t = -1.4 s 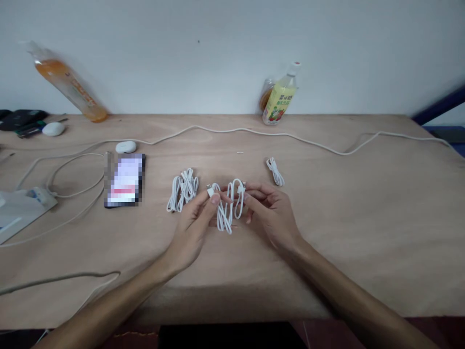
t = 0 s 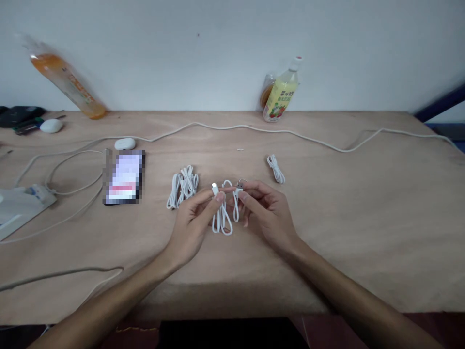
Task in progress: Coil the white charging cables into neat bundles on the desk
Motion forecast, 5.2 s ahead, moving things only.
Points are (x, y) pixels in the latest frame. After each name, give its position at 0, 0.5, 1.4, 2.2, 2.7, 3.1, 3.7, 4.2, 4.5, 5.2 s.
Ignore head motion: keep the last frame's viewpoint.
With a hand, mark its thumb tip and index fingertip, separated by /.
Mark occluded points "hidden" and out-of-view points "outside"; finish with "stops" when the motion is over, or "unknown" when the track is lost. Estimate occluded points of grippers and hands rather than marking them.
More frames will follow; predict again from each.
white USB charging cable: (225, 207) (224, 205) (226, 204) (228, 202) (232, 203) (235, 203) (234, 199) (234, 199) (233, 201) (228, 197)
left hand: (232, 195)/(238, 186) (227, 193)/(237, 188) (234, 198)/(239, 192) (228, 194)/(237, 186) (222, 189)/(236, 182) (233, 203)/(235, 180) (217, 187)/(230, 175) (240, 207)/(237, 179) (244, 214)/(242, 183) (240, 211)/(243, 194)
right hand: (237, 192)/(235, 193) (237, 191)/(235, 191) (235, 192)/(245, 199) (226, 201)/(216, 200) (231, 199)/(222, 202) (236, 199)/(222, 197) (243, 197)/(229, 197) (236, 191)/(231, 201) stops

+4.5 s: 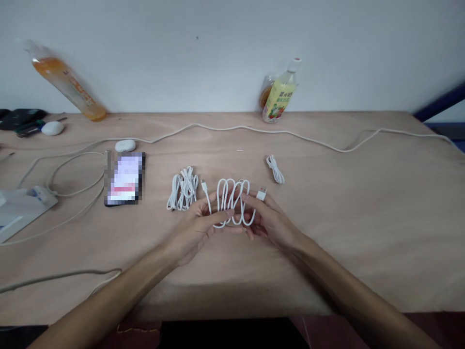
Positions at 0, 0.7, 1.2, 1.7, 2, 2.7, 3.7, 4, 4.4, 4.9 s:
white USB charging cable: (232, 202) (227, 198) (229, 199) (229, 201) (228, 201) (228, 195) (230, 198) (229, 197) (231, 192) (228, 194)
left hand: (244, 215)/(242, 184) (240, 211)/(243, 195) (242, 214)/(246, 201) (231, 208)/(239, 203) (227, 205)/(232, 199) (216, 188)/(232, 176) (226, 208)/(229, 202) (229, 204)/(228, 204) (231, 195)/(242, 193) (225, 205)/(229, 193)
right hand: (233, 194)/(233, 204) (235, 193)/(233, 201) (232, 194)/(230, 206) (227, 203)/(230, 206) (229, 201)/(227, 203) (242, 197)/(236, 196) (235, 192)/(231, 200) (237, 188)/(243, 210) (237, 186)/(238, 205) (232, 195)/(229, 201)

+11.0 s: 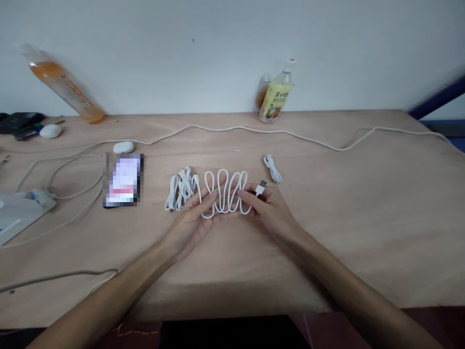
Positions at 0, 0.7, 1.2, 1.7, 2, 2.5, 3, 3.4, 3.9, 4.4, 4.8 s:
left hand: (219, 191)/(225, 172) (218, 189)/(220, 169) (218, 189)/(220, 170) (219, 191)/(221, 170) (219, 191)/(224, 173) (220, 191)/(226, 172) (220, 192)/(226, 175) (221, 193)/(226, 178) (232, 204)/(227, 177) (233, 203)/(234, 180) (233, 204)/(237, 191)

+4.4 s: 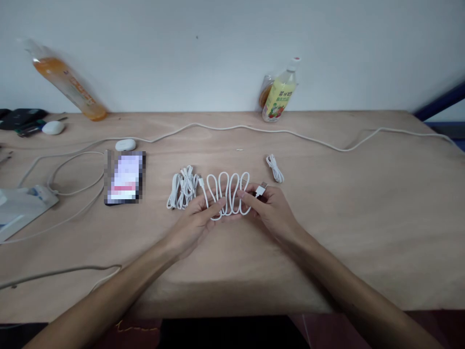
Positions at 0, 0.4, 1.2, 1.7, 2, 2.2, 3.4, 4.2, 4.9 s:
left hand: (235, 202)/(236, 179) (236, 203)/(239, 190) (237, 208)/(236, 177) (233, 201)/(236, 176) (233, 200)/(236, 178) (234, 202)/(235, 176) (239, 205)/(239, 187) (239, 207)/(239, 195) (239, 207)/(239, 187)

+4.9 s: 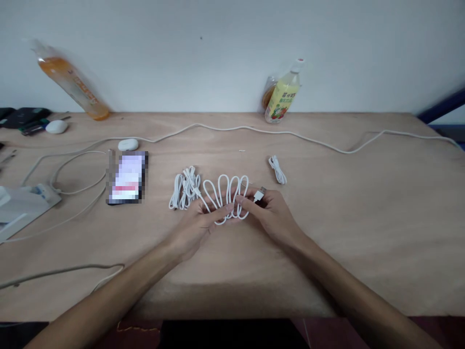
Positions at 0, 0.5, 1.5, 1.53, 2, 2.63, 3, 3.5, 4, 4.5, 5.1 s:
white USB charging cable: (227, 199) (227, 199) (224, 197) (224, 197) (225, 197) (222, 195) (225, 199) (226, 198) (239, 209) (240, 215) (248, 223)
left hand: (242, 209)/(241, 189) (243, 210)/(241, 191) (244, 210)/(238, 185) (245, 210)/(239, 185) (248, 211)/(243, 185) (242, 208)/(236, 183) (247, 214)/(243, 192) (247, 213)/(242, 187) (259, 233)/(259, 210) (265, 246)/(256, 244) (264, 256)/(243, 258)
right hand: (235, 197)/(230, 206) (234, 198)/(230, 208) (239, 189)/(237, 204) (241, 187)/(238, 204) (263, 169)/(242, 195) (243, 193)/(235, 204) (242, 197)/(239, 212) (237, 200)/(232, 209) (230, 215)/(218, 209) (224, 231)/(208, 219) (219, 245)/(233, 238)

